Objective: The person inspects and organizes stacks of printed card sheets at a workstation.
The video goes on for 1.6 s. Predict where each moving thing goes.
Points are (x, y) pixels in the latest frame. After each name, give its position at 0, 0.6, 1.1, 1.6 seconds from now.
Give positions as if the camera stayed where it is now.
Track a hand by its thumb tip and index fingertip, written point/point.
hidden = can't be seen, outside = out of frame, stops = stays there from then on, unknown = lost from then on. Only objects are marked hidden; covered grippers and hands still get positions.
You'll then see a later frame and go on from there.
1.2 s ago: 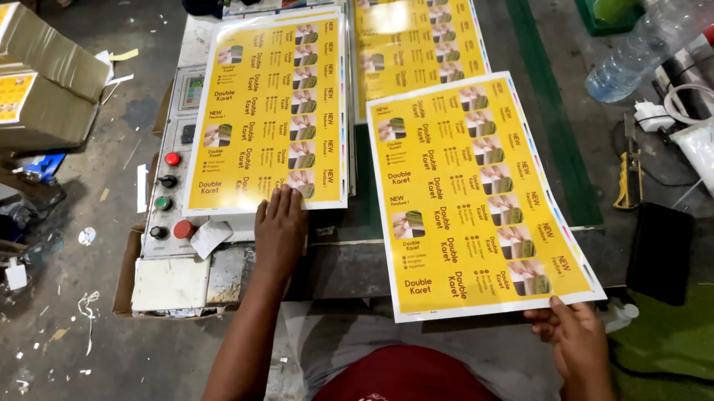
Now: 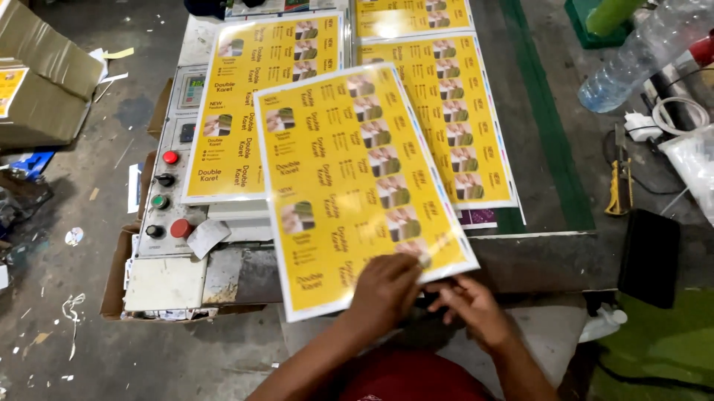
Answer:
yellow printed card sheet: (357, 187) (442, 198) (465, 204) (441, 168)
yellow printed card sheet: (254, 95) (254, 95) (271, 107) (290, 145)
left hand: (416, 283)/(417, 264) (315, 200)/(295, 176) (288, 201)/(288, 188) (326, 220)/(321, 218)
right hand: (450, 289)/(441, 273) (528, 288)/(519, 283) (535, 305)/(527, 301) (498, 261)/(492, 257)

